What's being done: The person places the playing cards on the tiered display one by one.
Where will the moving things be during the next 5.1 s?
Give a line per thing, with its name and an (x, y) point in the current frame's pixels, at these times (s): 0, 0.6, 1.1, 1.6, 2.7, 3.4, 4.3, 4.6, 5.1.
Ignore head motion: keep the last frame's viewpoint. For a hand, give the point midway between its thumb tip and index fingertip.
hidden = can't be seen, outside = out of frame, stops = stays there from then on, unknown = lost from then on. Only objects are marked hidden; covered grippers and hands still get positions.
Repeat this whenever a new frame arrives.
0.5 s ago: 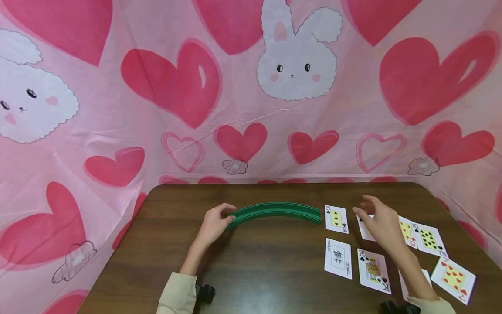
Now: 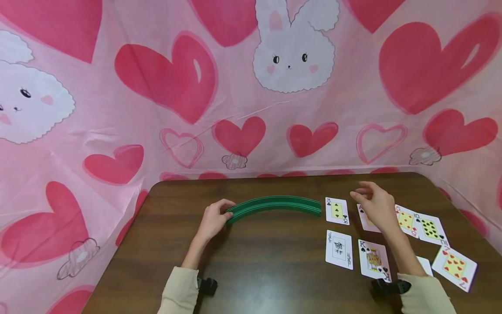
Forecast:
three of clubs playing card: (336, 211) (336, 211) (336, 211) (336, 211) (336, 210) (336, 217) (340, 207) (342, 203) (342, 196)
right hand: (358, 188) (355, 190) (351, 196) (348, 200) (340, 210) (347, 206) (353, 199) (355, 196) (357, 189)

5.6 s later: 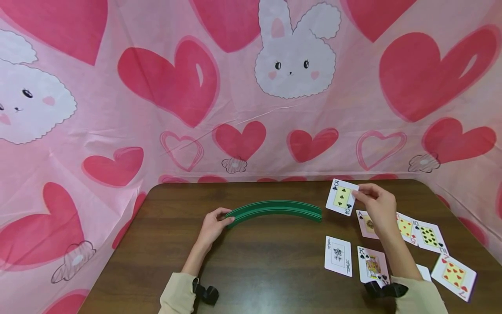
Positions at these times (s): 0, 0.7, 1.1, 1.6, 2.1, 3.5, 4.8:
three of clubs playing card: (342, 197) (339, 192) (335, 188) (329, 185) (324, 183) (297, 180) (256, 191)
right hand: (358, 190) (354, 185) (350, 182) (345, 178) (340, 174) (311, 170) (265, 180)

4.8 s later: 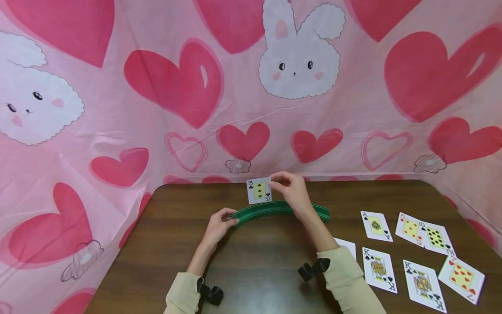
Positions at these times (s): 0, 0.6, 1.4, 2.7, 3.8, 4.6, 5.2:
three of clubs playing card: (260, 191) (247, 198) (241, 202) stops
right hand: (269, 181) (255, 188) (247, 192) (249, 196) (275, 204) (316, 201) (341, 195)

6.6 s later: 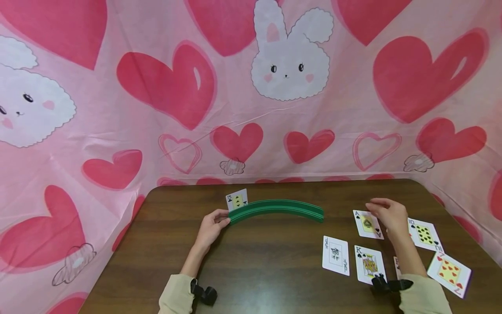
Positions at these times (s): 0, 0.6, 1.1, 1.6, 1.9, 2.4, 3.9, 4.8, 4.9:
ace of spades playing card: (368, 224) (368, 224) (366, 224) (364, 222) (362, 220) (361, 203) (335, 174) (321, 172) (318, 170)
right hand: (373, 204) (374, 215) (372, 222) unknown

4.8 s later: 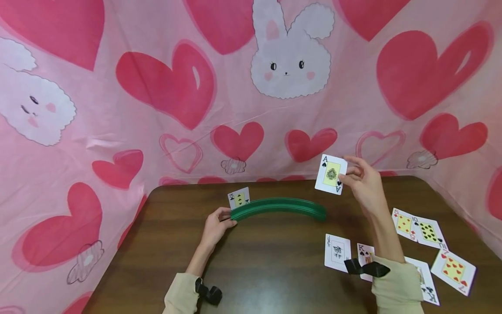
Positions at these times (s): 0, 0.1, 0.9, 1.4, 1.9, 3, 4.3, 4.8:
ace of spades playing card: (331, 174) (328, 172) (302, 178) (284, 184) (271, 191) (257, 201) (248, 207) (246, 210)
right hand: (344, 167) (340, 166) (315, 170) (296, 178) (281, 184) (264, 193) (255, 202) (251, 204)

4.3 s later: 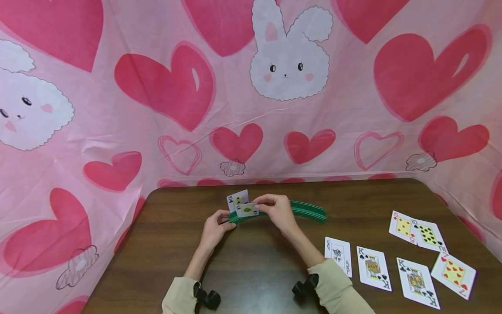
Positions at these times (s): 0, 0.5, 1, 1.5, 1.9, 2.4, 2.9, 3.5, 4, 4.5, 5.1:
right hand: (253, 205) (250, 206) (249, 207) (250, 208) (250, 209) (254, 203) (272, 194) (309, 187) (336, 191) (368, 200) (397, 207)

